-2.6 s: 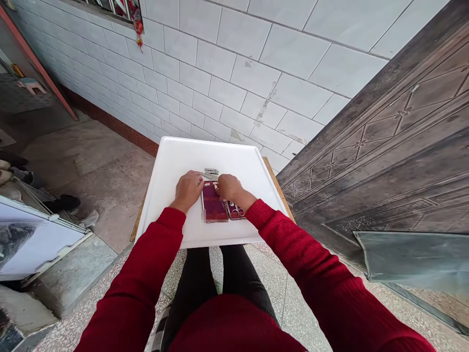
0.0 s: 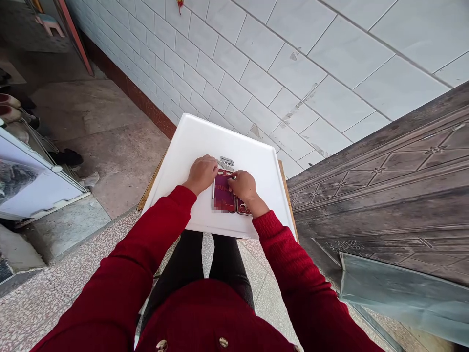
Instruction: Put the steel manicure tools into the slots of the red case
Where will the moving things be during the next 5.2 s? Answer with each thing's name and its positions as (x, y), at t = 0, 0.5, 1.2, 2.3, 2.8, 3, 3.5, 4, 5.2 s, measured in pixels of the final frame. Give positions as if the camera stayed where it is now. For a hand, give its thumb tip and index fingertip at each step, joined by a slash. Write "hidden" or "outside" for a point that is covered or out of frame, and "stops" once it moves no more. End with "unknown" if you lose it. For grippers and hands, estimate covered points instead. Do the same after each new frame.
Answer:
steel cuticle nippers: hidden hidden (240, 188) (240, 188) (240, 188) (240, 188) (240, 188) (240, 188) (241, 174)
right hand: (232, 182)/(229, 181) (232, 180)/(231, 181) (228, 165)/(228, 168) (253, 170)/(249, 170) (228, 179)/(226, 173) (226, 181)/(226, 172) (227, 181)/(228, 174) (255, 173)/(253, 173) (253, 171)/(251, 172)

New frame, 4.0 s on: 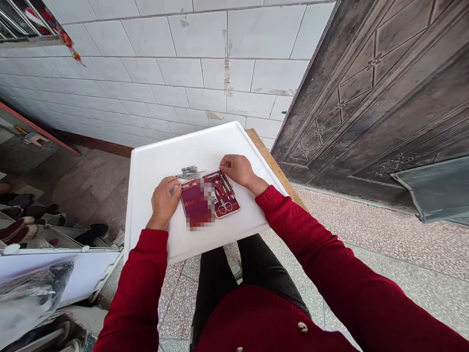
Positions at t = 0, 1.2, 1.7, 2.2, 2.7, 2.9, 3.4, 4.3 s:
steel cuticle nippers: (218, 188) (212, 175) (212, 158) stops
small slim steel tool: hidden hidden hidden (218, 175) (222, 171) (223, 166) stops
right hand: (222, 168)/(220, 170) (219, 167)/(219, 169) (227, 153)/(225, 155) (216, 177)/(214, 174) (223, 172)/(223, 172) (223, 167)/(226, 168) (227, 159)/(226, 159) (230, 203)/(240, 204)

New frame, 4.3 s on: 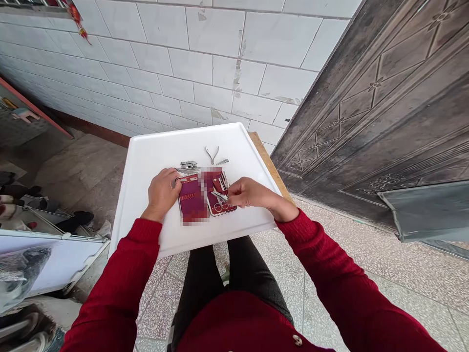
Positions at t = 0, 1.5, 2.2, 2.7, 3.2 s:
flat steel tweezers: (220, 196) (230, 155) stops
left hand: (178, 180)/(183, 180) (197, 184)/(198, 177) (209, 196)/(205, 175) (209, 199)/(206, 180) (210, 201)/(207, 182)
right hand: (227, 201)/(238, 203) (220, 172)/(224, 175) (220, 177)/(224, 179) stops

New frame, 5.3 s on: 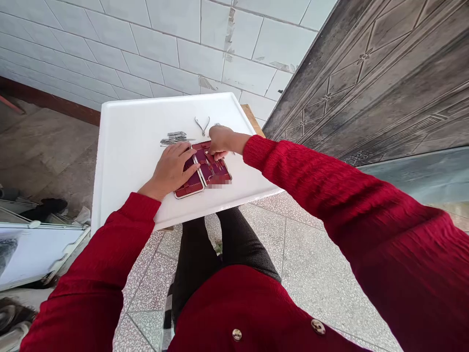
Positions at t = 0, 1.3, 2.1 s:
right hand: (211, 159)/(210, 152) (206, 144)/(207, 143) (215, 147)/(218, 149)

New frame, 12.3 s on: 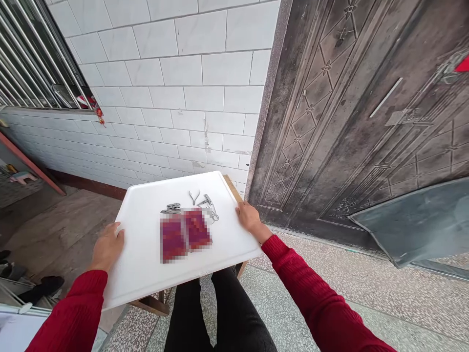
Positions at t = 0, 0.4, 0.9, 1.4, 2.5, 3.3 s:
left hand: (120, 230)/(119, 224) (137, 223)/(143, 218) (162, 221)/(165, 225) stops
right hand: (238, 208)/(239, 210) (238, 209)/(240, 203) (184, 216)/(182, 220) (187, 218)/(186, 219) (171, 217)/(171, 215) (173, 215)/(175, 213)

